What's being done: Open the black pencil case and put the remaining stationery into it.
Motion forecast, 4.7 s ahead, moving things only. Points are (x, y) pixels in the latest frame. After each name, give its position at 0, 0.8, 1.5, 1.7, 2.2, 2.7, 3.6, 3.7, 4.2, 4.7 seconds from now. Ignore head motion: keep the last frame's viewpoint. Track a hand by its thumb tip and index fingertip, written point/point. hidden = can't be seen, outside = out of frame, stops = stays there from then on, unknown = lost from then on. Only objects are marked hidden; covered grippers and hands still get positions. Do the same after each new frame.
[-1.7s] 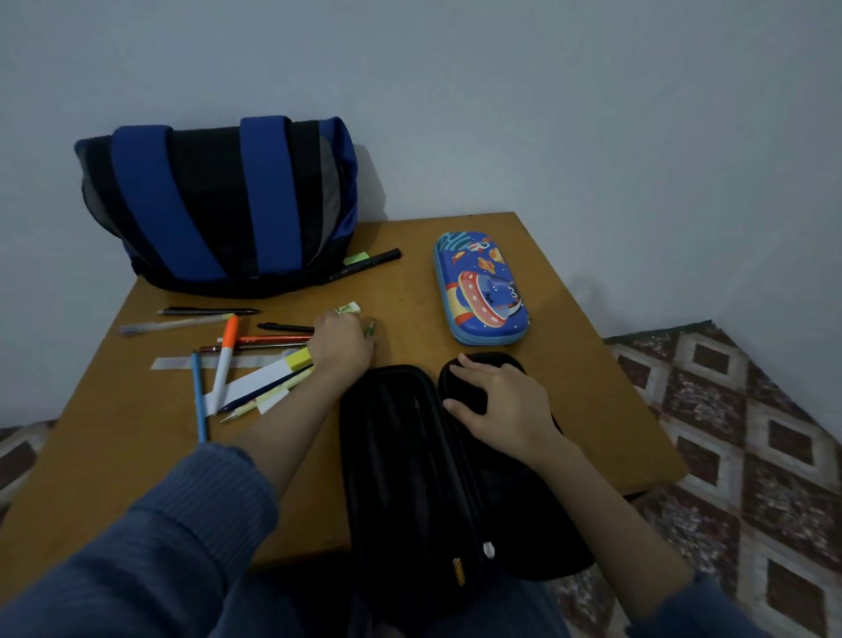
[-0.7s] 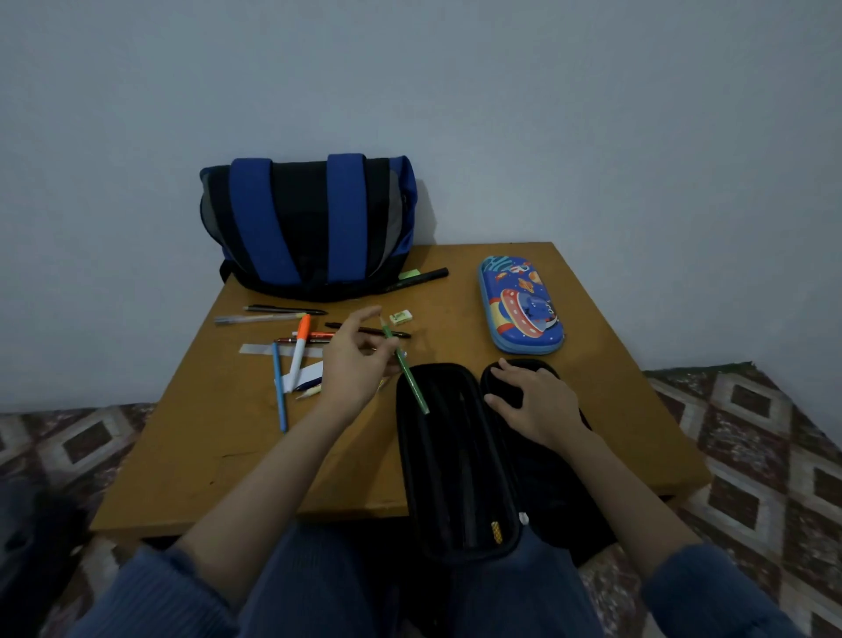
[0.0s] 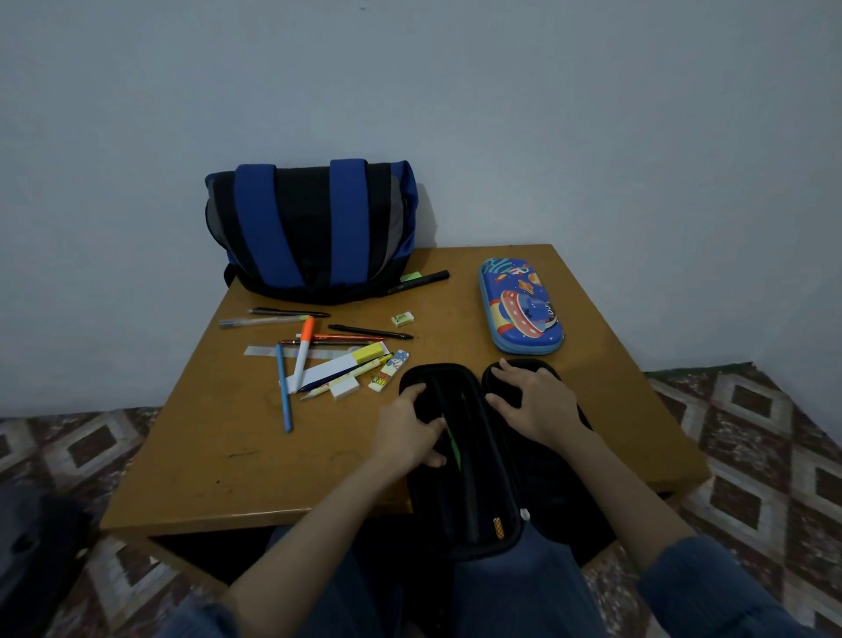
green pencil: (453, 445) (445, 450) (437, 456) stops
blue pencil: (284, 387) (284, 387) (284, 387) (284, 387) (278, 360) (419, 410) (450, 449) (450, 450) (458, 451) (458, 451)
left hand: (441, 417)/(424, 384) (456, 434)/(454, 434) (276, 372)/(268, 381) (285, 368)/(277, 379) (276, 351)/(274, 354) (417, 402)/(400, 386) (449, 432)/(448, 441) (453, 433)/(449, 436) (450, 431)/(444, 425) (388, 386)/(392, 390)

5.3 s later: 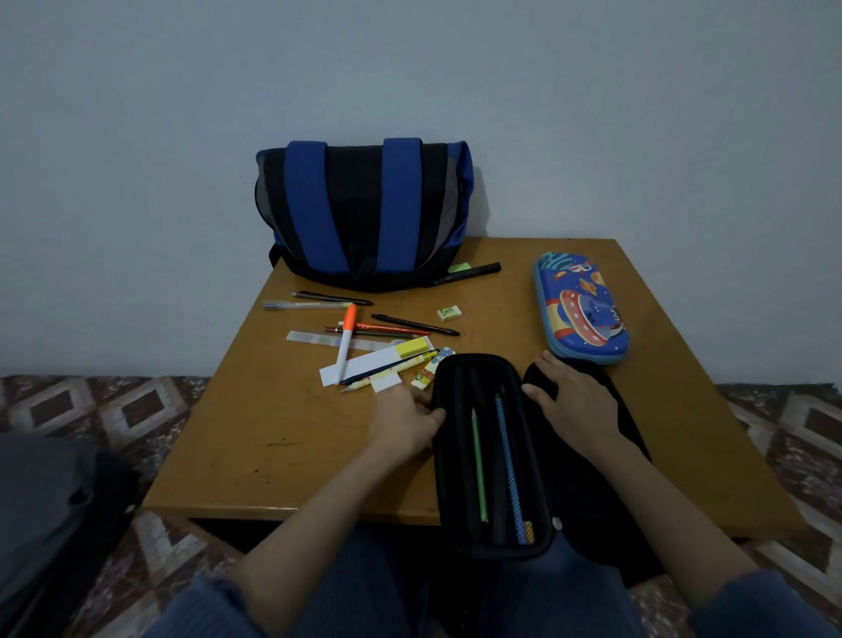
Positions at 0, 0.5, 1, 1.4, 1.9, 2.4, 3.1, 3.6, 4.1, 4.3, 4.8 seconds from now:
pale yellow pen: (389, 372) (401, 365) (390, 369) (394, 330) (461, 424) (486, 479) (504, 485) stops
orange-capped white highlighter: (345, 342) (345, 342) (345, 342) (345, 342) (345, 342) (345, 342) (345, 342) (345, 342) (347, 335) (352, 324) (453, 393)
left hand: (437, 405)/(433, 401) (387, 375)/(387, 371) (360, 371)/(361, 362) (370, 313)/(377, 321) (445, 382)/(433, 363) (489, 404)/(480, 442) (492, 440)/(483, 428) (356, 321)/(352, 326) (354, 341)/(339, 343) (359, 322)/(351, 327) (459, 396)/(446, 370)

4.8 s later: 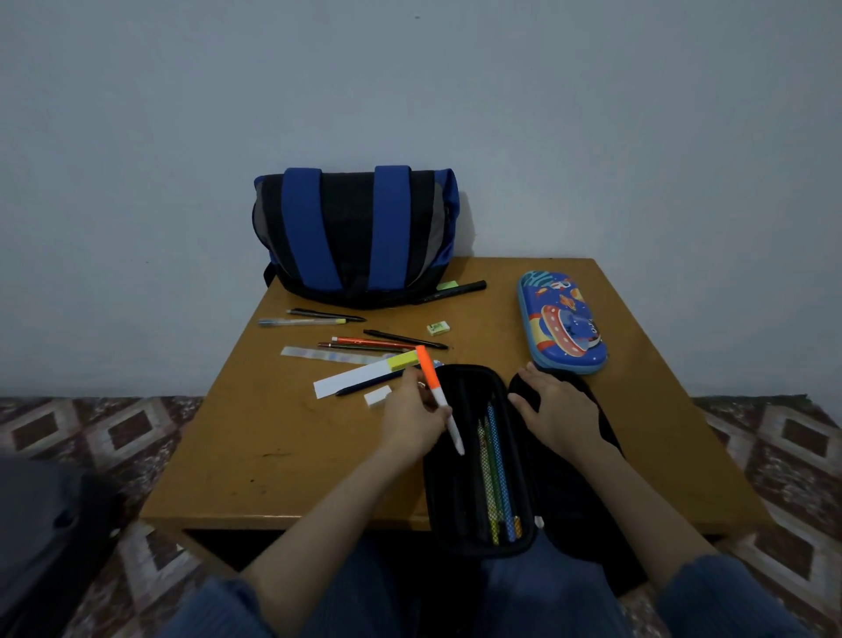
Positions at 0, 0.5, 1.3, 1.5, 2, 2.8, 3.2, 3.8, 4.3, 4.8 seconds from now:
orange-capped white highlighter: (441, 400) (463, 454) (463, 442) (468, 450) stops
dark red and green pencil: (366, 349) (366, 349) (366, 349) (366, 349) (366, 349) (374, 348) (378, 349) (373, 351) (417, 363) (460, 420)
left hand: (448, 405)/(435, 380) (465, 447)/(451, 408) (467, 458)/(465, 437) (458, 433)/(456, 424) (325, 415)/(320, 397) (352, 347)/(350, 333) (353, 349)/(360, 328) (346, 352)/(354, 335) (419, 358)/(415, 352) (463, 437)/(463, 448)
right hand: (509, 389)/(518, 361) (510, 389)/(519, 361) (510, 389)/(519, 361) (509, 389)/(518, 360) (479, 383)/(496, 370) (508, 388)/(501, 363) (509, 390)/(498, 363) (509, 390)/(498, 363) (509, 396)/(508, 371) (511, 402)/(515, 374)

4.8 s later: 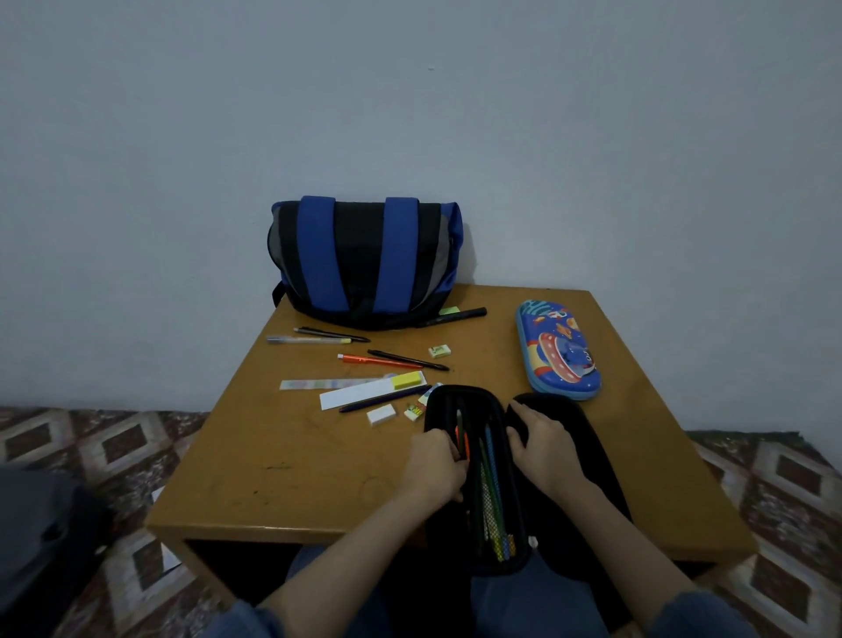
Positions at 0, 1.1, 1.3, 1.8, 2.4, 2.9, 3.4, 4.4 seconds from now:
slim black pen: (408, 360) (408, 360) (408, 360) (408, 360) (398, 362) (410, 326) (522, 374) (526, 420)
left hand: (462, 456)/(462, 466) (472, 475)/(465, 462) (465, 461)/(456, 437) (357, 416)/(333, 383) (355, 415)/(334, 385) (355, 417)/(333, 386) (384, 408)/(358, 378) (499, 471)/(493, 420)
right hand: (508, 423)/(513, 397) (495, 416)/(512, 395) (491, 419)/(512, 397) (445, 354)/(440, 350) (412, 364)/(411, 366) (417, 341)/(412, 335) (519, 374)/(528, 315) (522, 417)/(520, 370)

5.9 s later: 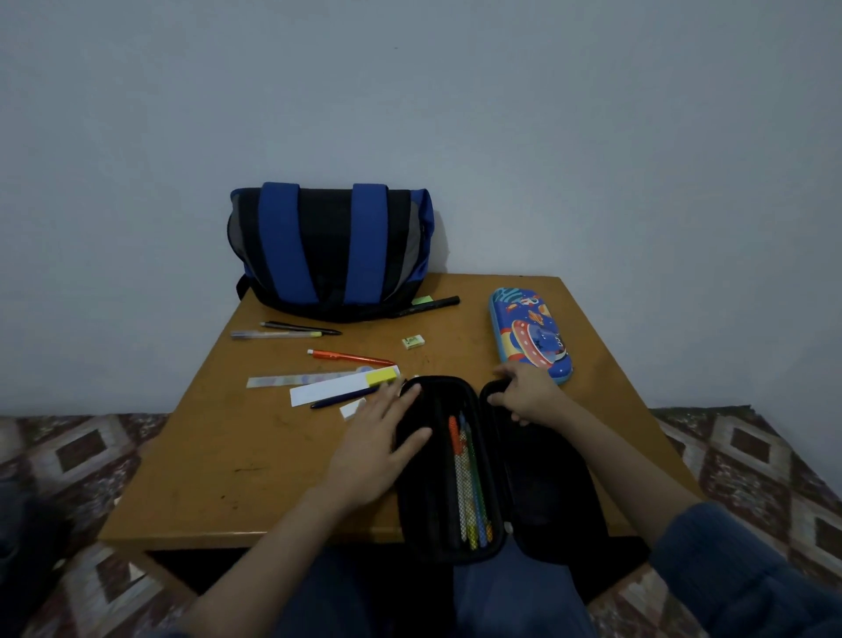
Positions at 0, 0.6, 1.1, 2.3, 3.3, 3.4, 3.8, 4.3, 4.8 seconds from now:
orange pen: (351, 358) (351, 358) (347, 355) (441, 317) (519, 394) (514, 396) (510, 437) (514, 452) (509, 458)
left hand: (429, 424)/(419, 373) (317, 426)/(281, 392) (314, 424)/(280, 389) (316, 425)/(281, 391) (477, 453)/(466, 404) (477, 453)/(467, 404) (476, 452)/(467, 403) (476, 452)/(465, 403) (397, 411)/(385, 371)
right hand: (487, 398)/(491, 370) (393, 377)/(388, 377) (378, 379)/(369, 368) (435, 324)/(437, 312) (513, 379)/(518, 345) (506, 385)/(509, 355) (508, 404)/(500, 387) (508, 417)/(503, 404) (496, 388)/(502, 382)

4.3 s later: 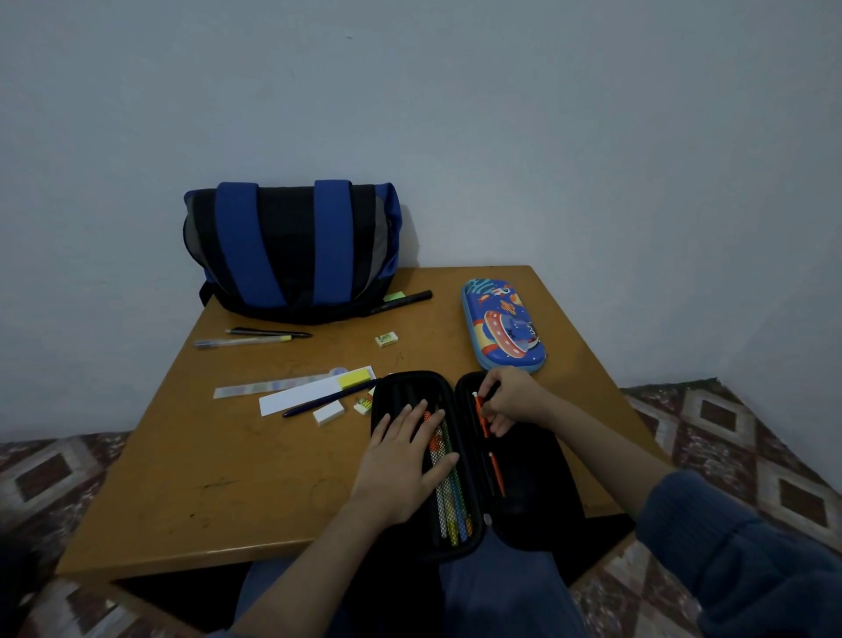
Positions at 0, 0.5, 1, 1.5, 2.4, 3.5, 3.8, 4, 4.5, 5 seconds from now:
clear pen with yellow tip: (243, 341) (243, 341) (243, 341) (236, 341) (270, 356) (502, 365) (506, 375) (501, 380) (491, 385) (498, 386)
black pen with clip: (270, 333) (270, 333) (270, 333) (244, 330) (275, 361) (297, 363) stops
left hand: (454, 447)/(441, 399) (371, 412)/(357, 372) (233, 428)/(202, 402) (228, 425)/(203, 399) (230, 427)/(205, 400) (413, 400)/(399, 369) (474, 452)/(463, 407) stops
right hand: (484, 409)/(480, 396) (472, 381)/(477, 374) (329, 350)/(327, 357) (262, 346)/(249, 330) (299, 352)/(292, 348) (498, 340)/(497, 347) (510, 355)/(514, 318) (506, 352)/(503, 327) (482, 368)/(482, 334) (492, 365)/(488, 331)

